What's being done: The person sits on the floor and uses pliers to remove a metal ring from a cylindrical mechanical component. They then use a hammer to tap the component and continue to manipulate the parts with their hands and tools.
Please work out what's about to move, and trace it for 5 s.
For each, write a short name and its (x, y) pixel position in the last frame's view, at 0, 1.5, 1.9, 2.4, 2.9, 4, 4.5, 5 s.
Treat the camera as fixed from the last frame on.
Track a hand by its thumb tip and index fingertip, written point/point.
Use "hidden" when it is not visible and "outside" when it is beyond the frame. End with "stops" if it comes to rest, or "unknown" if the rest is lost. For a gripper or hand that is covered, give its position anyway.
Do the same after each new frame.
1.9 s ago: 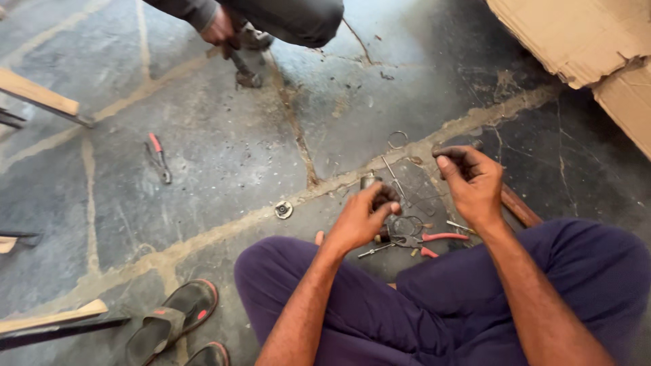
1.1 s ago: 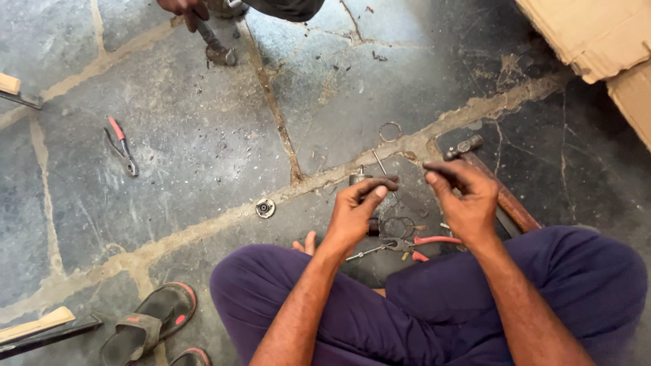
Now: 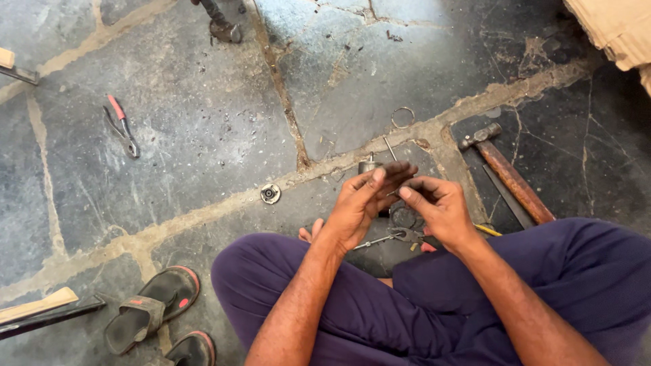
thin wire strand: (393, 192) (399, 187) (394, 192) (364, 170) (410, 186) (393, 179) (401, 181) (396, 190)
left hand: (380, 173)/(402, 167) (382, 177)/(398, 173) (391, 182)/(396, 176) (361, 163)/(362, 155) (402, 188)/(404, 182) (385, 178)/(381, 173) (394, 182)/(403, 174) (394, 189)/(401, 188)
right hand: (404, 191)/(400, 191) (396, 199)/(394, 198) (391, 203)/(389, 197) (399, 211)/(398, 202) (422, 188)/(420, 179) (412, 191)/(409, 178) (411, 187)/(411, 182) (413, 199)/(418, 173)

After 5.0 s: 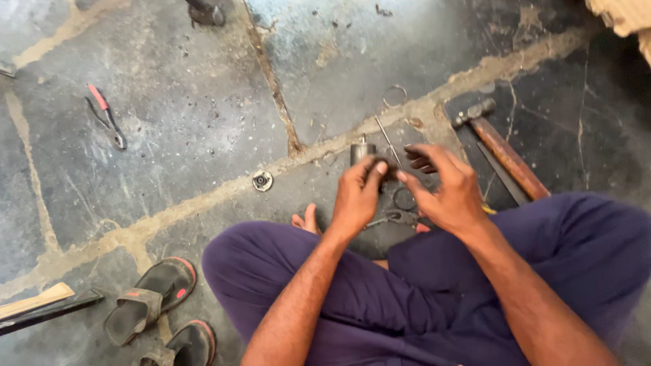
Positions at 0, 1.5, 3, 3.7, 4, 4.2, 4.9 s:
thin wire strand: (387, 168) (399, 162) (400, 162) (411, 166) (416, 168) (424, 170) (410, 170)
left hand: (384, 166)/(391, 166) (386, 165)/(388, 155) (400, 166)/(401, 163) (398, 168)/(400, 158) (416, 180)/(416, 172) (420, 179)/(422, 170) (404, 175)/(406, 164)
right hand: (403, 176)/(408, 149) (417, 167)/(418, 158) (408, 171)/(391, 166) (428, 173)/(424, 161) (429, 167)/(427, 154) (432, 162)/(430, 154) (437, 178)/(421, 163)

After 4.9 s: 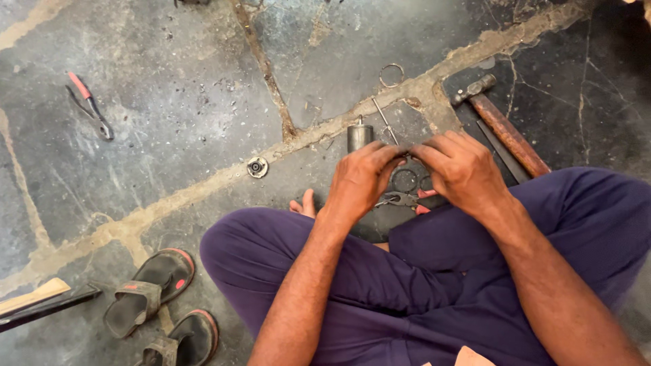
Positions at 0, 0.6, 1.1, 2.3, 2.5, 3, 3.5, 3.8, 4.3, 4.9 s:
dark cylindrical spool with brass flange: hidden (388, 184) (388, 184) (388, 184) (388, 184) (388, 184) (388, 184) (388, 184) (394, 182) (586, 55)
thin dark metal ring: (405, 180) (405, 180) (405, 180) (405, 180) (411, 177) (426, 170) (440, 163) (433, 173) stops
left hand: (399, 161)/(402, 149) (370, 155)/(374, 148) (378, 170)/(375, 152) (387, 147)/(370, 143) (362, 129)/(360, 129) (316, 127)/(333, 139) (317, 128)/(333, 129) (316, 130)/(326, 127) (318, 123)/(332, 111) (395, 161)/(397, 171)
right hand: (433, 163)/(417, 147) (406, 158)/(403, 152) (410, 160)/(412, 151) (404, 161)/(398, 149) (407, 165)/(403, 132) (419, 177)/(418, 172) (440, 176)/(441, 163) (475, 100)/(475, 94) (396, 193)/(387, 165) (551, 72)/(548, 57)

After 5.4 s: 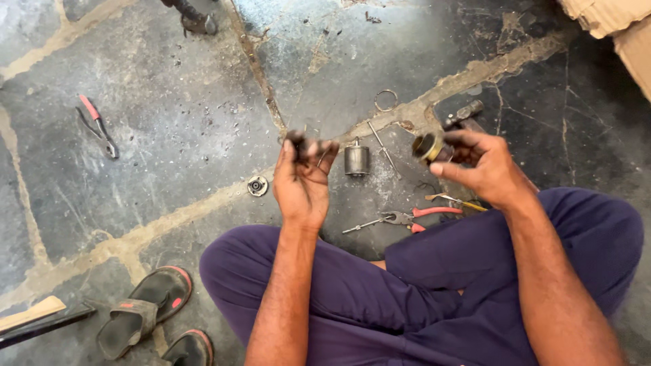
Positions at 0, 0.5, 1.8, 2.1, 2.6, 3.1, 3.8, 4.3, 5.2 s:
dark cylindrical spool with brass flange: (432, 149) (443, 154) (406, 194) (447, 139) (433, 165) (385, 211) (419, 175) (425, 157) (428, 152)
left hand: (287, 144)/(302, 134) (319, 146)/(334, 155) (363, 156)/(368, 160) (388, 174)/(387, 173) (394, 180)/(396, 183) (304, 149)/(322, 154) (350, 151)/(351, 150) (387, 175)/(392, 184) (350, 149)/(355, 154)
right hand: (436, 168)/(439, 138) (452, 176)/(450, 141) (417, 210)/(409, 173) (433, 157)/(451, 126) (438, 180)/(440, 141) (390, 228)/(379, 195) (413, 195)/(411, 160) (422, 180)/(435, 143) (417, 176)/(432, 137)

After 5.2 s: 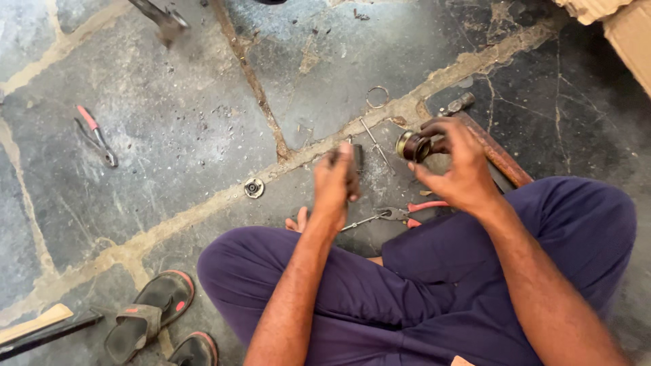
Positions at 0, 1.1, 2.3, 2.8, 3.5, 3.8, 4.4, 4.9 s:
dark cylindrical spool with brass flange: (413, 146) (365, 201) (401, 155) (413, 174) (340, 223) (365, 199) (422, 155) (401, 185)
thin wire strand: hidden hidden hidden hidden hidden hidden (322, 157) (308, 159)
left hand: (343, 148)/(350, 153) (284, 153)/(316, 167) (368, 162)/(378, 175) (374, 167)/(368, 167) (298, 148)/(321, 158) (311, 139)/(306, 156) (291, 150)/(312, 161) (278, 145)/(305, 150)
right hand: (410, 171)/(422, 133) (375, 222)/(370, 184) (407, 172)/(414, 147) (407, 186)/(401, 173) (335, 239)/(332, 209) (369, 215)/(360, 182) (430, 171)/(425, 130) (399, 206)/(390, 166)

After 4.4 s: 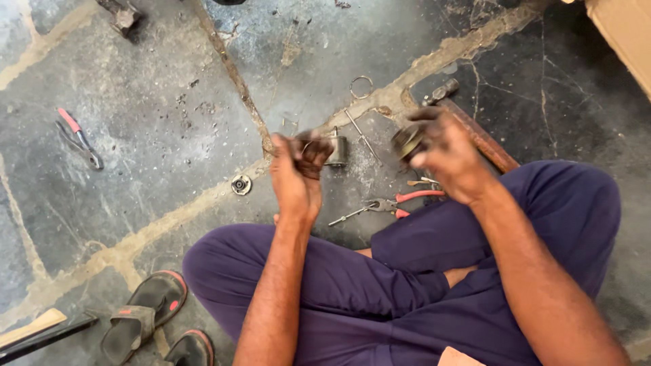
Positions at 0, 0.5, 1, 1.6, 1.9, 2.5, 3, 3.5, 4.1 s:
dark cylindrical spool with brass flange: (411, 142) (391, 173) (413, 140) (429, 119) (396, 165) (422, 152) (405, 149) (407, 158) (404, 157)
thin wire strand: (308, 148) (293, 151) (295, 150) (297, 150) (298, 149) hidden hidden (334, 152) hidden
left hand: (276, 142)/(298, 153) (262, 138)/(291, 141) (382, 167)/(375, 190) (395, 178)/(397, 181) (268, 148)/(283, 155) (368, 161)/(370, 159) (318, 133)/(322, 141) (330, 151)/(333, 153) (377, 164)/(366, 172)
right hand: (419, 159)/(413, 116) (389, 196)/(379, 155) (405, 155)/(411, 122) (440, 119)/(438, 108) (397, 164)/(387, 152) (439, 127)/(418, 132) (387, 146)/(389, 140) (402, 154)/(399, 148) (428, 135)/(404, 136)

